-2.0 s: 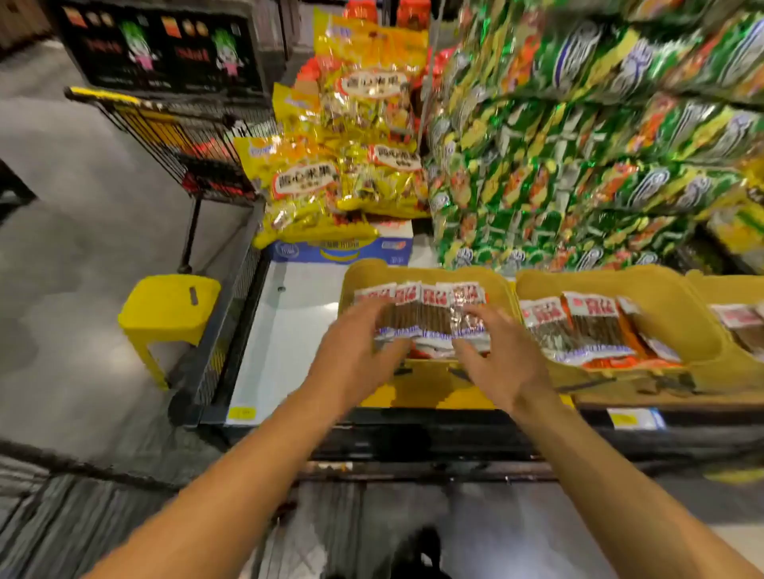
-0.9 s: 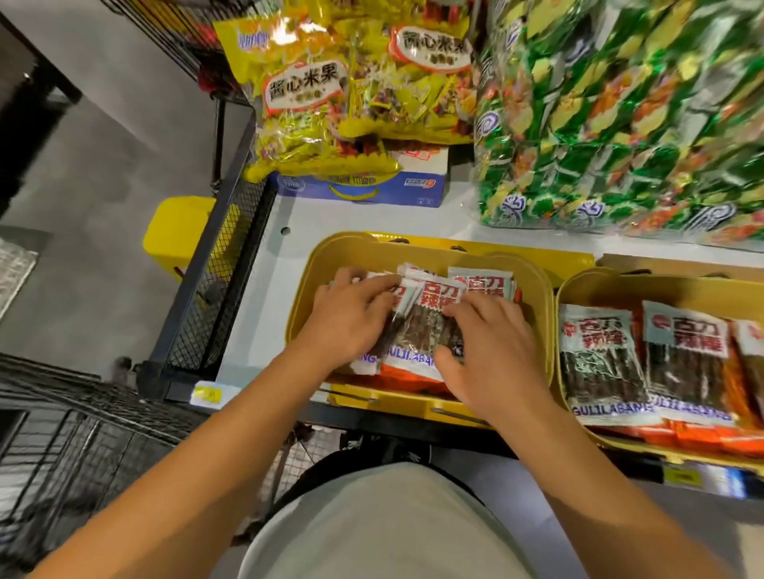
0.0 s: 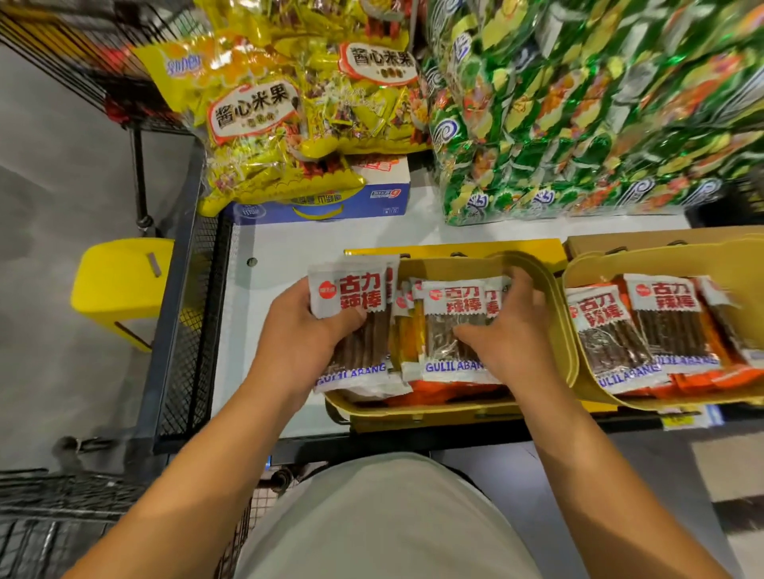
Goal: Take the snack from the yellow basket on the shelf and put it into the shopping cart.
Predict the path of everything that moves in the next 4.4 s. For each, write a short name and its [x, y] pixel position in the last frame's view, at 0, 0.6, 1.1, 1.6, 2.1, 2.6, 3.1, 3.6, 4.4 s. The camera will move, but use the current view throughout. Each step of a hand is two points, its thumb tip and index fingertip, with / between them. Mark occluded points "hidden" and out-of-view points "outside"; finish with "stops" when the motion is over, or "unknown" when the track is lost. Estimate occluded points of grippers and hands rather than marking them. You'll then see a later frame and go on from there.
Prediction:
white packs of brown spicy sticks: [353, 325] [360, 332] [351, 422] outside outside outside outside [41, 548] [51, 508]
white packs of brown spicy sticks: [461, 331] [450, 343] [487, 349] outside outside outside outside [71, 554] [91, 546]
left hand: [360, 314]/[359, 284] [363, 308]/[364, 272] [339, 421]/[332, 381] outside outside outside outside [48, 544]/[39, 541] [63, 516]/[57, 520]
right hand: [453, 327]/[508, 269] [453, 330]/[457, 298] [493, 328]/[477, 312] outside outside outside outside [70, 546]/[78, 527] [94, 537]/[89, 530]

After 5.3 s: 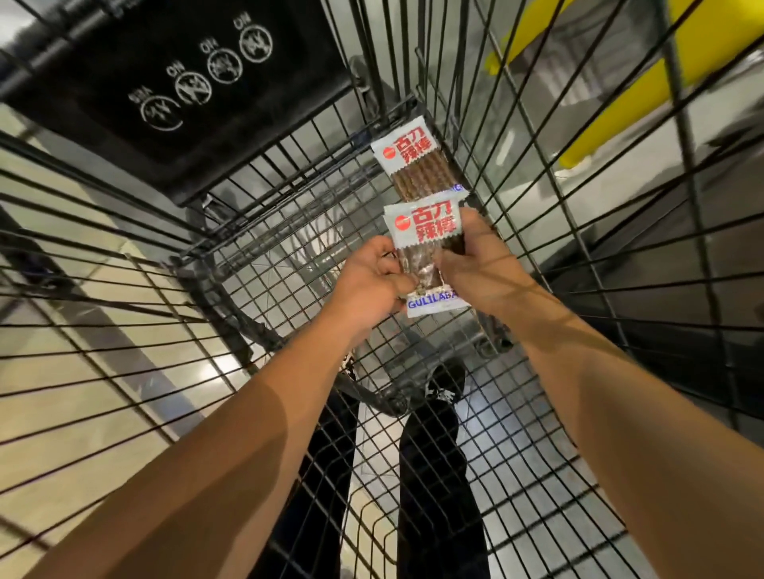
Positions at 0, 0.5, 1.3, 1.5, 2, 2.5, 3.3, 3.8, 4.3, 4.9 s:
white packs of brown spicy sticks: [430, 253] [414, 169] [424, 169] stops
left hand: [412, 288]/[413, 255] [407, 193]/[402, 179] [398, 258]/[385, 241] [427, 362]/[397, 312] unknown
right hand: [430, 250]/[428, 221] [437, 262]/[459, 216] [461, 304]/[483, 239] [488, 407]/[516, 317] unknown

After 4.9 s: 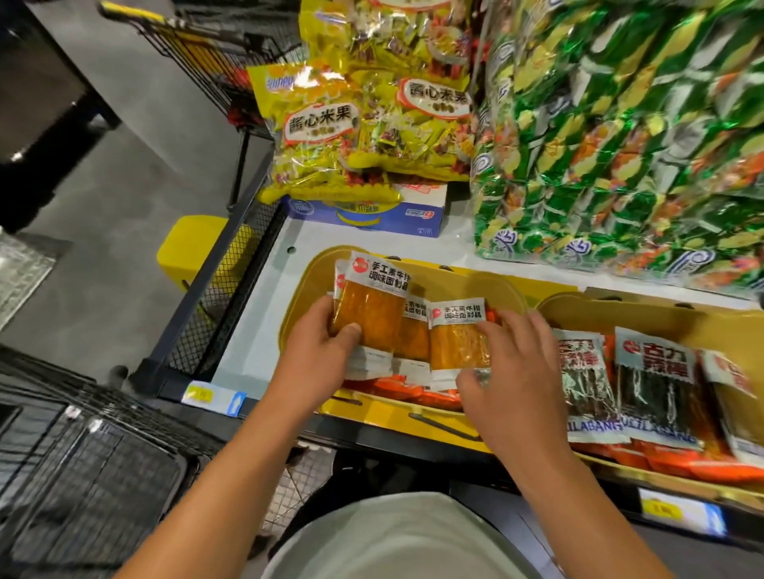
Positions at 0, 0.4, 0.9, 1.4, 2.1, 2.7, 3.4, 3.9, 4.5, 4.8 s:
white packs of golden vegetarian steak: [370, 315] [321, 286] [300, 275] [287, 278] [285, 280] [283, 289] [230, 430] outside outside outside
white packs of golden vegetarian steak: [458, 343] [445, 336] [443, 348] [445, 350] [394, 333] [393, 339] [362, 378] outside outside outside
left hand: [353, 322]/[359, 313] [310, 291]/[314, 287] [298, 279]/[302, 278] [279, 279]/[291, 283] [279, 278]/[291, 282] [283, 288]/[292, 290] [219, 434]/[228, 409] outside outside outside
right hand: [466, 370]/[481, 327] [434, 341]/[458, 317] [420, 345]/[476, 320] [423, 349]/[447, 325] [373, 331]/[410, 292] [385, 342]/[408, 309] [356, 377]/[358, 324] outside/[88, 575] outside outside

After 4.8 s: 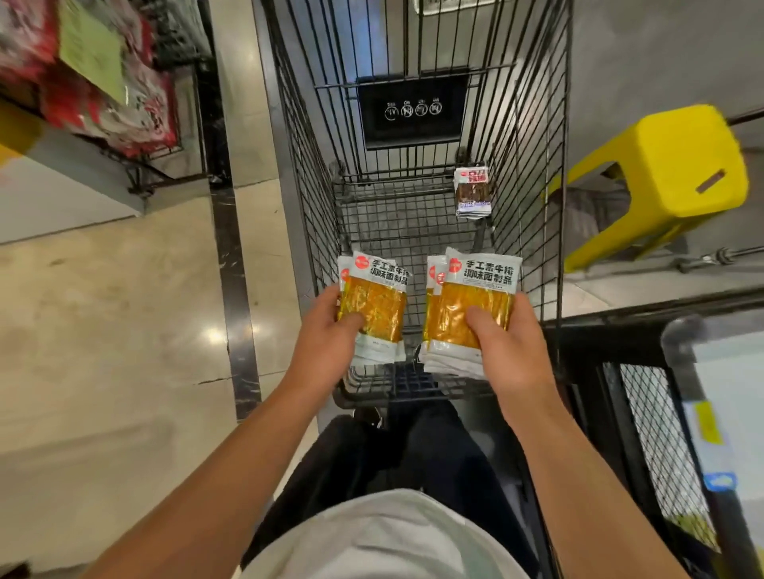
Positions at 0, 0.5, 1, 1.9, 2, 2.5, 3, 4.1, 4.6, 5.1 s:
white packs of golden vegetarian steak: [372, 308] [403, 230] [425, 199] [440, 198] stops
white packs of golden vegetarian steak: [470, 313] [475, 233] [464, 228] [472, 235] [471, 236] [470, 240] [467, 239] [439, 206] [407, 197] [413, 198]
left hand: [358, 314]/[369, 288] [394, 227]/[402, 219] [422, 197]/[423, 192] [434, 210]/[429, 203] [433, 210]/[428, 206] [440, 226]/[443, 189] [438, 220]/[447, 189] [432, 206]/[435, 197] [398, 187]/[397, 188] [408, 189]/[394, 185]
right hand: [471, 306]/[477, 290] [475, 232]/[483, 216] [464, 221]/[476, 213] [467, 233]/[480, 220] [467, 232]/[480, 219] [468, 236]/[480, 226] [465, 235]/[476, 222] [441, 207]/[451, 192] [447, 205]/[464, 194] [448, 209]/[468, 194]

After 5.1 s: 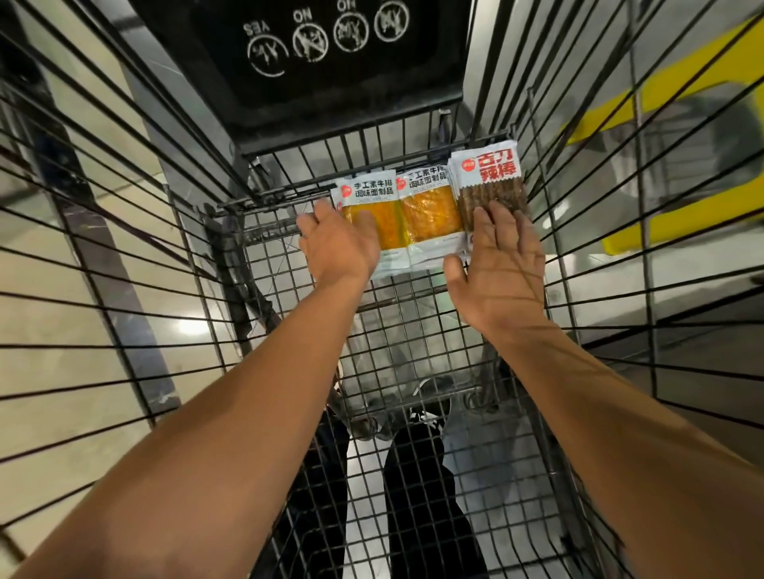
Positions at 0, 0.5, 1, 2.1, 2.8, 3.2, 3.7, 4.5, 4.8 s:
white packs of golden vegetarian steak: [372, 223] [383, 210] stops
left hand: [360, 209]/[331, 201] [379, 227]/[344, 192] [396, 253]/[364, 208] unknown
right hand: [449, 256]/[484, 209] [453, 259]/[485, 207] [454, 280]/[481, 222] unknown

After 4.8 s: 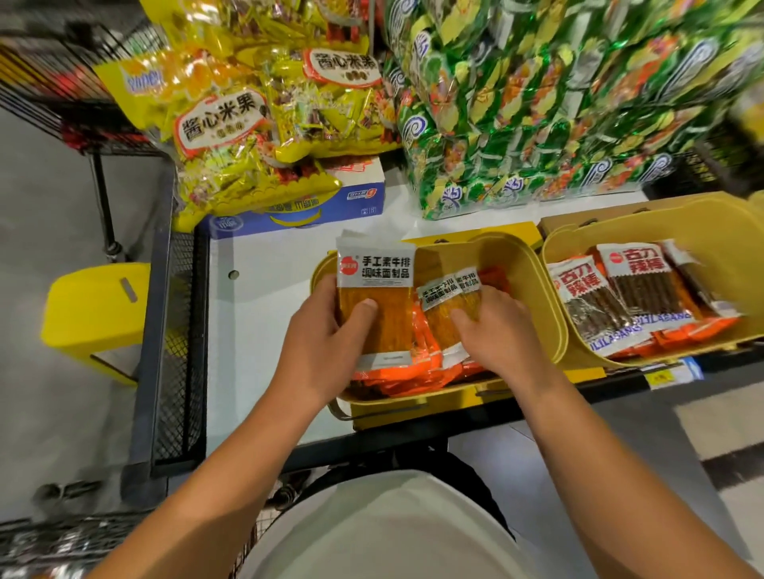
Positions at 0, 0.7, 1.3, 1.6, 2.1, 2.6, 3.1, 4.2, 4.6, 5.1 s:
white packs of golden vegetarian steak: [376, 304] [352, 302] [337, 299] [348, 292] [290, 302] [279, 308] [287, 313] outside outside outside
orange-red snack packs: [418, 352] [418, 352] [418, 352] [418, 352] [418, 352] [349, 333] [360, 325] outside outside hidden
left hand: [366, 298]/[371, 269] [346, 299]/[349, 271] [328, 299]/[332, 260] [347, 288]/[331, 250] [290, 303]/[271, 251] [278, 312]/[223, 242] [284, 316]/[231, 246] outside outside outside
right hand: [451, 306]/[468, 297] [454, 317]/[468, 285] [463, 265]/[453, 234] [385, 288]/[377, 237] [411, 307]/[425, 286] [358, 345]/[392, 314] [399, 306]/[409, 272] outside/[306, 574] outside outside

